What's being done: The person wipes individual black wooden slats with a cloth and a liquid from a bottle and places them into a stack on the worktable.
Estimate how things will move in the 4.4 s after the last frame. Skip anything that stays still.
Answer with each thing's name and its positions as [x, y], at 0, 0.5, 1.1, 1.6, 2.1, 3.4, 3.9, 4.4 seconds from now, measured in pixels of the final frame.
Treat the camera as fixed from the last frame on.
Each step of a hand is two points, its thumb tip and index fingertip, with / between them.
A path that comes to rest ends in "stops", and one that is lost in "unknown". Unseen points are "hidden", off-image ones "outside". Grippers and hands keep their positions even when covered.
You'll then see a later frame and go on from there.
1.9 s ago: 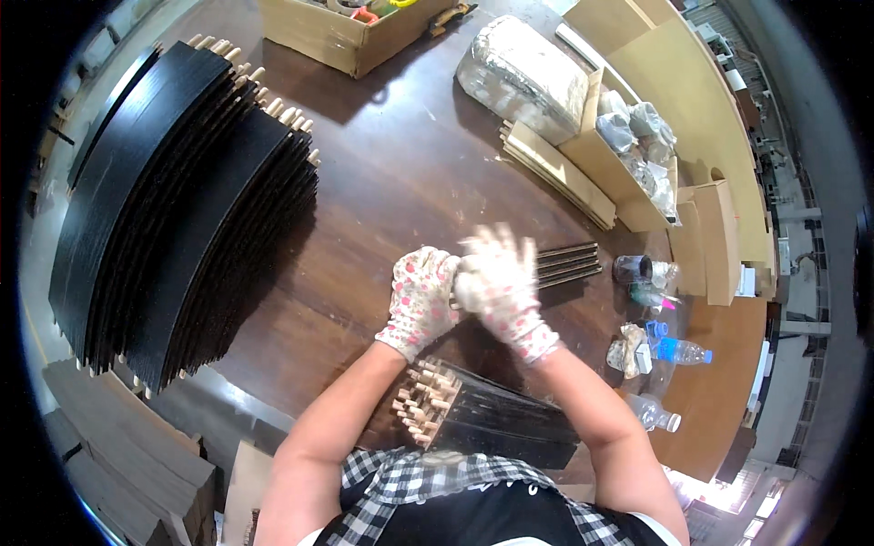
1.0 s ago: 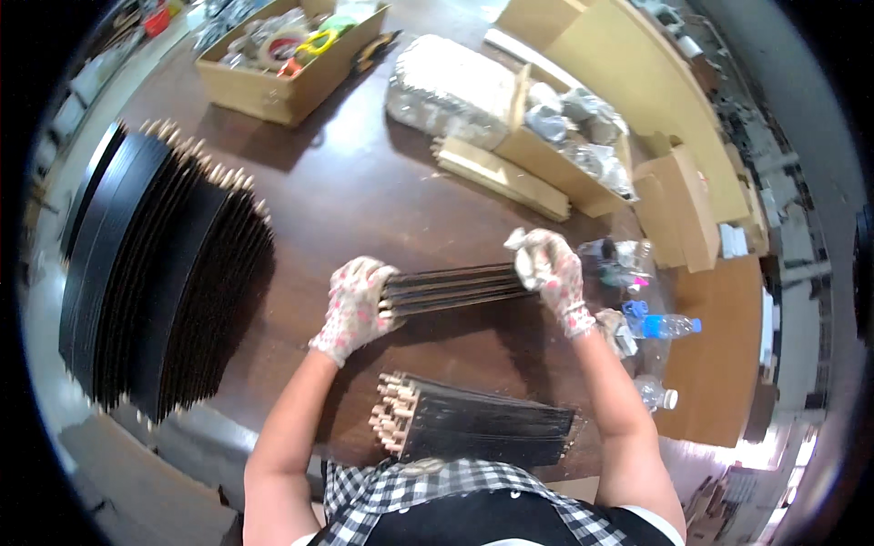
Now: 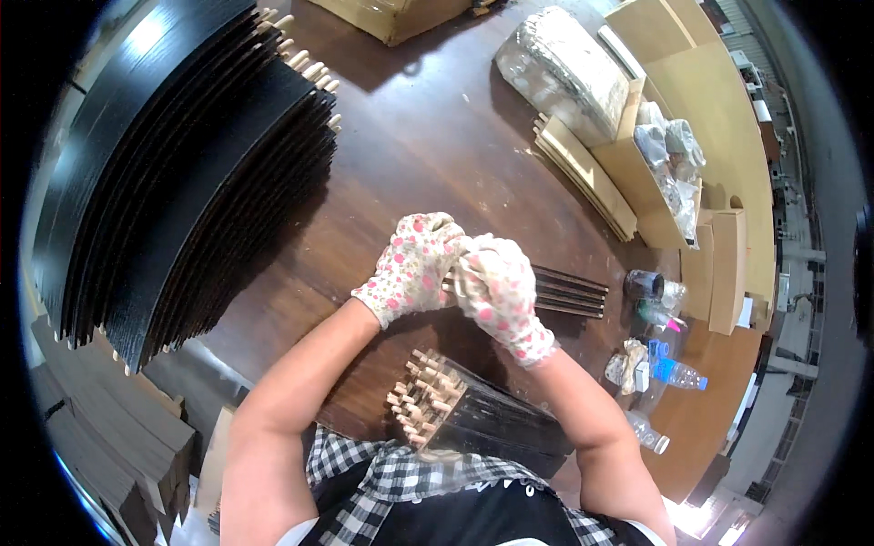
bundle of black wooden slats: [533, 288] [528, 292] [527, 286] [523, 289] [514, 278] [517, 284] [511, 289] [518, 285]
white wiping cloth: [472, 270] [499, 289] [467, 265] [499, 268] [584, 300] [598, 321] [604, 315] [441, 289]
left hand: [453, 285]/[468, 245] [453, 291]/[470, 252] [449, 286]/[466, 242] [443, 286]/[456, 248] [434, 279]/[459, 243] [426, 303]/[457, 223] [437, 301]/[449, 234] [434, 296]/[444, 253]
right hand: [463, 272]/[466, 259] [487, 280]/[491, 270] [458, 264]/[462, 250] [490, 273]/[496, 260] [602, 275]/[583, 292] [579, 333]/[593, 292] [616, 302]/[620, 287] [450, 280]/[463, 238]

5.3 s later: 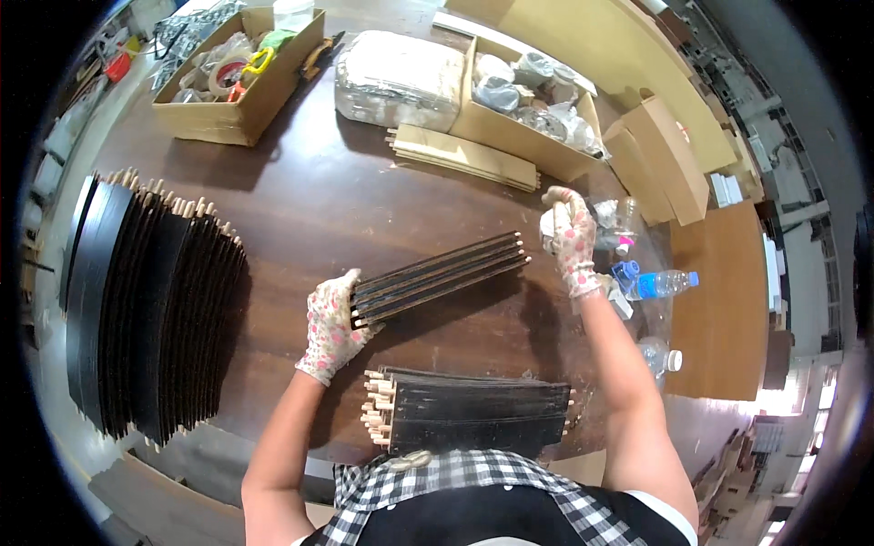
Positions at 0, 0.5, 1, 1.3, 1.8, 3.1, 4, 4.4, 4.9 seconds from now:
bundle of black wooden slats: [440, 277] [446, 274] [457, 272] [462, 272] [454, 271] [451, 266] [360, 275] [353, 337] [204, 319]
white wiping cloth: [552, 227] [368, 309] [396, 303] [394, 305] [383, 304] [556, 243] [537, 314] [411, 368] [255, 333]
left hand: [373, 321]/[358, 276] [381, 314]/[365, 282] [388, 316]/[377, 279] [388, 318]/[379, 280] [389, 316]/[379, 282] [399, 311]/[399, 250] [336, 334]/[310, 276] [349, 413]/[328, 340] [189, 487]/[118, 440]
right hand: [553, 207]/[543, 201] [359, 298]/[348, 263] [398, 310]/[393, 295] [379, 293]/[391, 308] [383, 305]/[375, 294] [550, 231]/[547, 230] [530, 282]/[519, 289] [381, 321]/[393, 354] [216, 285]/[217, 308]

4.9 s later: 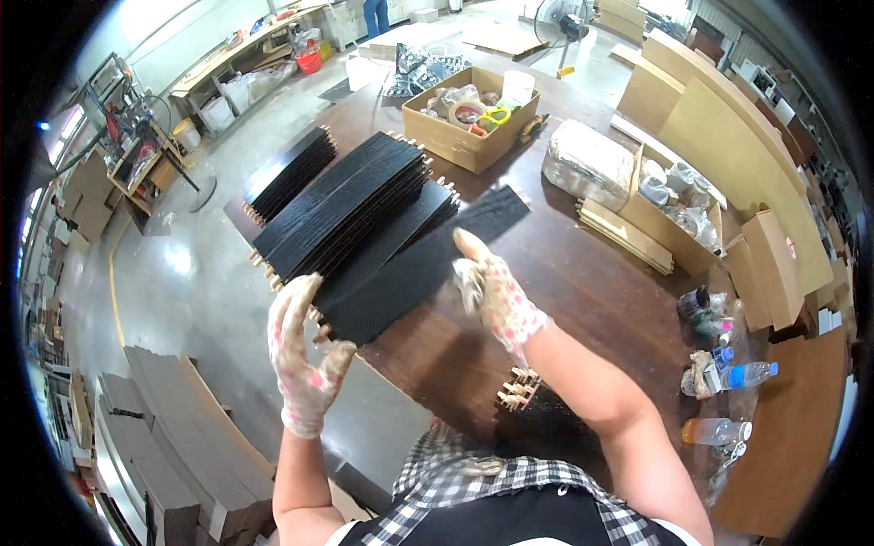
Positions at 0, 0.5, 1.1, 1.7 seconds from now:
bundle of black wooden slats: [417, 268] [381, 235] [362, 227] [362, 227]
white wiping cloth: [470, 284] [420, 259] [619, 360] [651, 496]
left hand: [369, 345]/[323, 284] [335, 316]/[338, 282] [484, 381]/[482, 331] [552, 444]/[610, 393]
right hand: [461, 240]/[446, 258] [402, 206]/[404, 261] [640, 319]/[614, 322] [673, 482]/[669, 480]

